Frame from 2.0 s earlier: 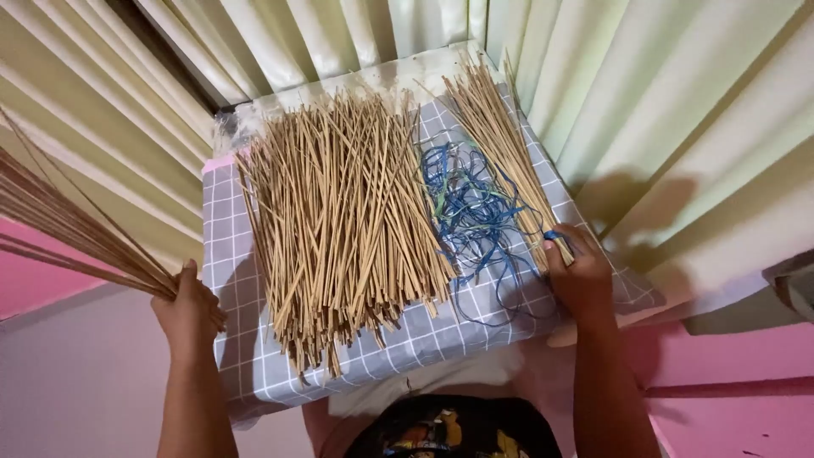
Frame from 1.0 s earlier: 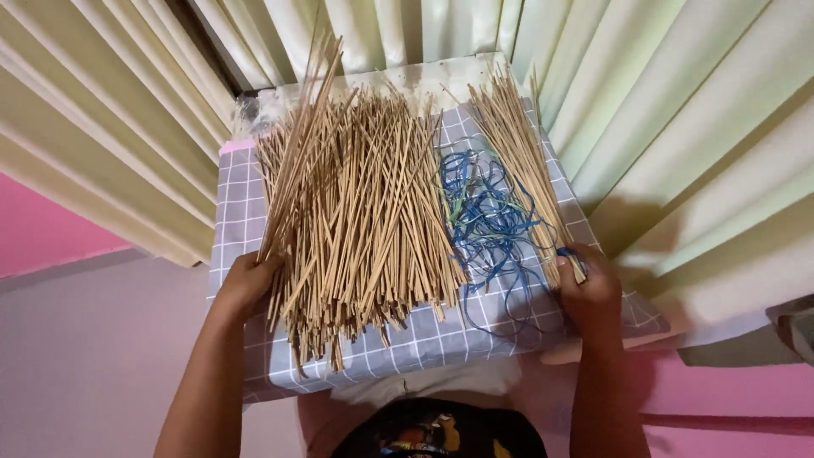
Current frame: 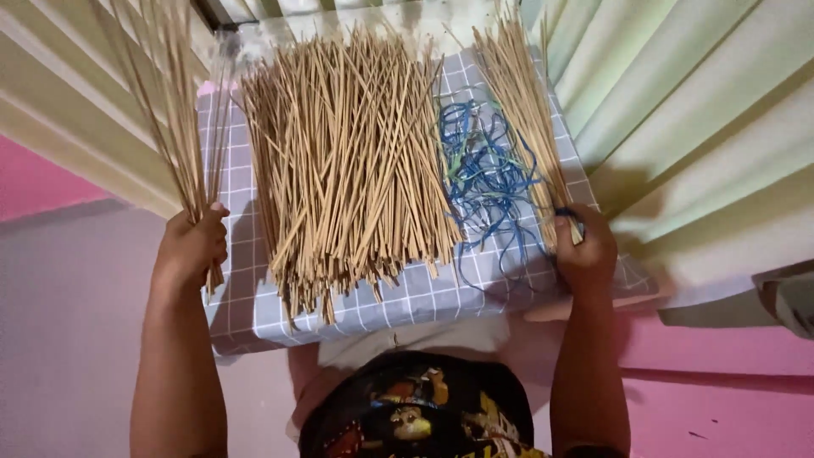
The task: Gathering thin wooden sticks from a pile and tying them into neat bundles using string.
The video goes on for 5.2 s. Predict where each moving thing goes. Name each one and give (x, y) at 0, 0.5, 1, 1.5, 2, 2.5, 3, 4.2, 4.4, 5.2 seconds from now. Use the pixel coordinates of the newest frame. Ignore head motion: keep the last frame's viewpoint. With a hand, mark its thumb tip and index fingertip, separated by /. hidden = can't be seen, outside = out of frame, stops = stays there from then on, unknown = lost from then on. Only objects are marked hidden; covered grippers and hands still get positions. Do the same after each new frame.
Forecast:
loose bunch of thin wooden sticks: (178, 134) (166, 136) (243, 127) (244, 133) (265, 135) (222, 134) (59, 224) (199, 325) (235, 265) (315, 196)
left hand: (213, 205)/(225, 216) (218, 206)/(224, 227) (277, 232)/(259, 240) (272, 228)/(263, 235) (282, 235)/(274, 241) (236, 213)/(244, 224) (97, 209)/(118, 232) (317, 310)/(343, 329) (351, 315)/(362, 334) (380, 314)/(392, 302)
right hand: (555, 218)/(567, 209) (554, 219)/(564, 208) (549, 217)/(561, 208) (551, 216)/(563, 209) (552, 217)/(563, 208) (554, 218)/(563, 209) (560, 222)/(567, 208) (350, 368)/(342, 315) (348, 366)/(385, 366) (370, 332)/(375, 347)

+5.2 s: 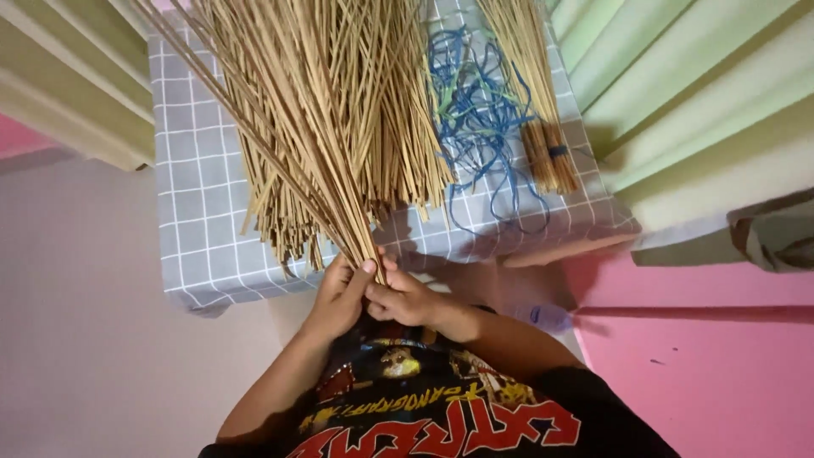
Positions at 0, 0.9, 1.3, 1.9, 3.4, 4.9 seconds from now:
loose bunch of thin wooden sticks: (299, 140) (254, 125) (251, 113) (289, 125) (308, 129) (304, 52)
left hand: (371, 263)/(383, 251) (344, 246)/(356, 239) (339, 233)/(349, 224) (339, 238)/(348, 241) (359, 246)/(357, 243) (325, 112)/(324, 118)
right hand: (361, 281)/(367, 295) (362, 281)/(375, 294) (366, 279)/(373, 274) (370, 285)/(364, 284) (386, 270)/(379, 265) (401, 112)/(394, 104)

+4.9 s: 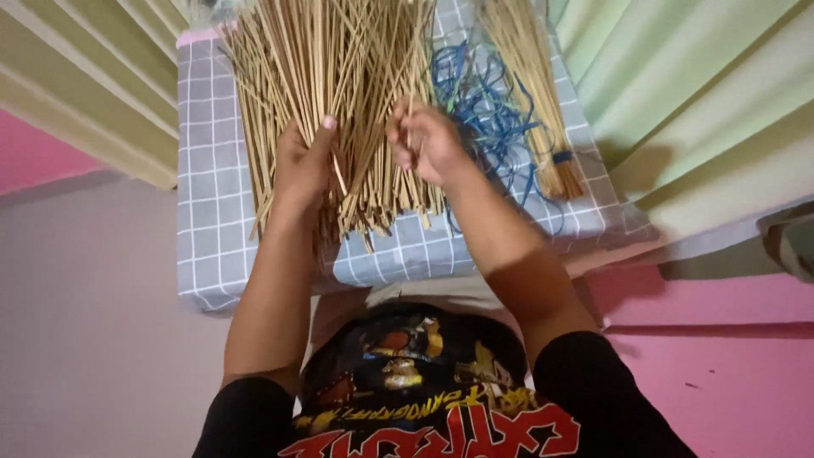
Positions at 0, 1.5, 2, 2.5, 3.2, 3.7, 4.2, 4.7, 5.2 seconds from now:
loose bunch of thin wooden sticks: (309, 64) (327, 63) (348, 65) (346, 72) (347, 75) (343, 75) (353, 72) (346, 72) (355, 73)
left hand: (329, 120)/(328, 125) (350, 128)/(351, 143) (366, 133)/(356, 146) (379, 150)/(361, 155) (373, 150)/(364, 166) (369, 148)/(360, 156) (378, 153)/(369, 160) (360, 143)/(355, 161) (368, 146)/(361, 172)
right hand: (404, 118)/(398, 111) (393, 114)/(389, 109) (381, 117)/(383, 117) (381, 113)/(376, 114) (383, 114)/(388, 139) (398, 114)/(401, 135) (383, 118)/(377, 131) (386, 123)/(372, 123) (379, 124)/(381, 135)

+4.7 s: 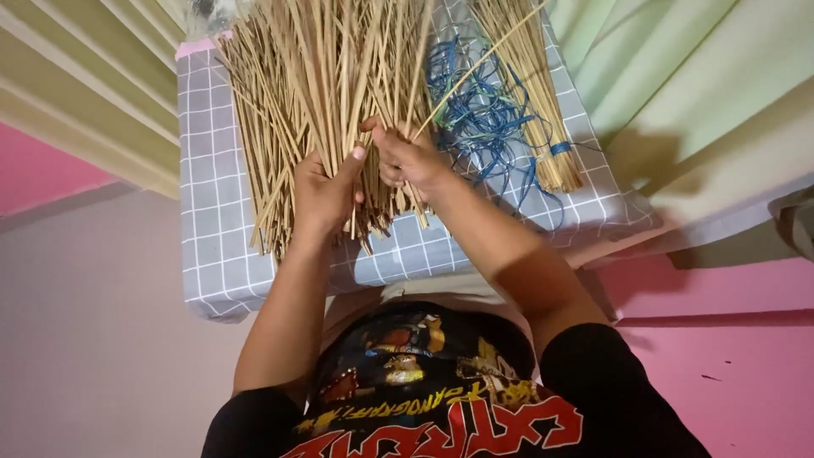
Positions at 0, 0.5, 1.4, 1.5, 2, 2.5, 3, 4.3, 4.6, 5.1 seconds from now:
loose bunch of thin wooden sticks: (338, 79) (347, 80) (352, 83) (353, 84) (354, 84) (370, 89) (373, 85) (329, 77) (292, 92) (378, 87)
left hand: (355, 147)/(350, 166) (362, 150)/(357, 176) (362, 146)/(355, 181) (351, 143)/(364, 168) (358, 140)/(354, 177) (368, 154)/(361, 192) (361, 158)/(356, 191) (326, 163)/(337, 194) (316, 158)/(328, 182) (321, 165)/(350, 173)
right hand: (381, 127)/(369, 127) (374, 128)/(377, 139) (386, 113)/(378, 126) (391, 109)/(385, 119) (387, 113)/(382, 126) (384, 122)/(396, 163) (389, 118)/(384, 135) (364, 113)/(364, 146) (327, 126)/(320, 157) (392, 108)/(382, 124)

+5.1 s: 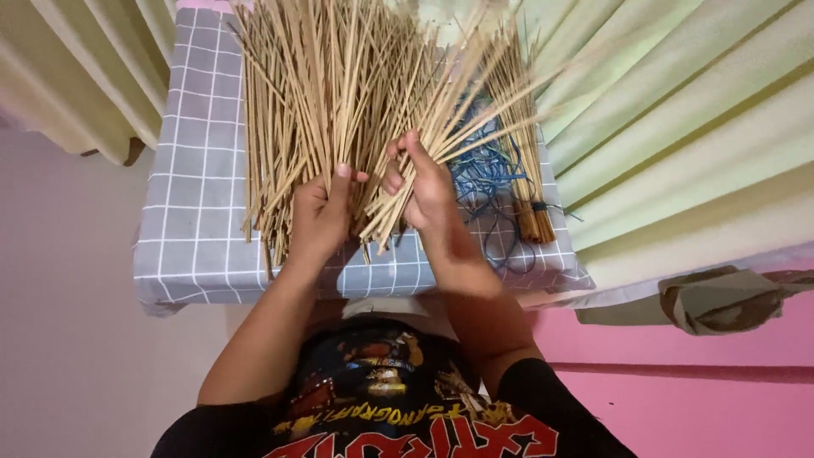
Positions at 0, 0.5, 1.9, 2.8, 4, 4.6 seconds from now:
loose bunch of thin wooden sticks: (413, 112) (410, 113) (448, 112) (477, 114) (489, 116) (494, 118)
left hand: (344, 168)/(366, 181) (376, 181)/(362, 223) (383, 193)/(378, 235) (373, 193)/(372, 236) (385, 203)/(386, 251) (378, 203)/(371, 250)
right hand: (417, 134)/(401, 144) (388, 160)/(387, 156) (405, 151)/(397, 148) (422, 149)/(400, 166) (406, 161)/(394, 160) (414, 159)/(407, 163)

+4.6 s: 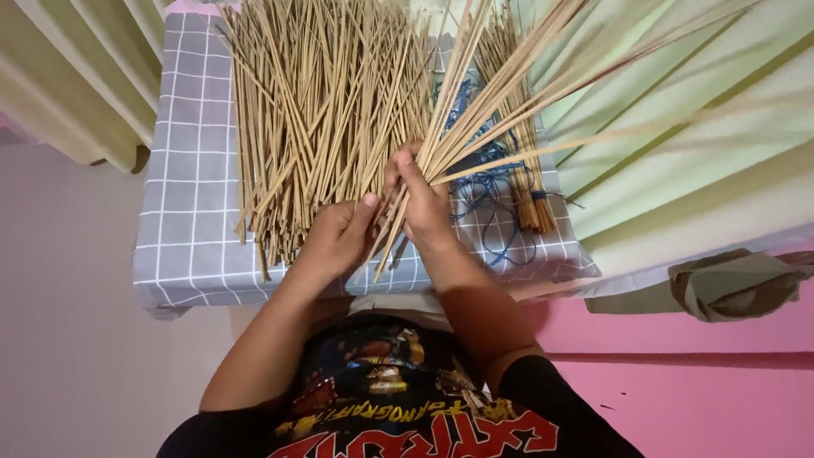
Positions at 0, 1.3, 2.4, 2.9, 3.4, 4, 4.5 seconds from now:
loose bunch of thin wooden sticks: (486, 108) (530, 120) (472, 93) (153, 186) (160, 215) (244, 110) (552, 112)
left hand: (371, 198)/(366, 245) (380, 230)/(374, 216) (378, 178)/(353, 110) (199, 168)/(229, 208) (181, 205)/(220, 242) (330, 252)/(322, 206) (221, 178)/(217, 179)
right hand: (406, 152)/(399, 156) (466, 138)/(446, 137) (422, 126)/(425, 126) (321, 235)/(310, 213) (315, 280)/(298, 217) (326, 269)/(354, 291) (476, 178)/(471, 221)

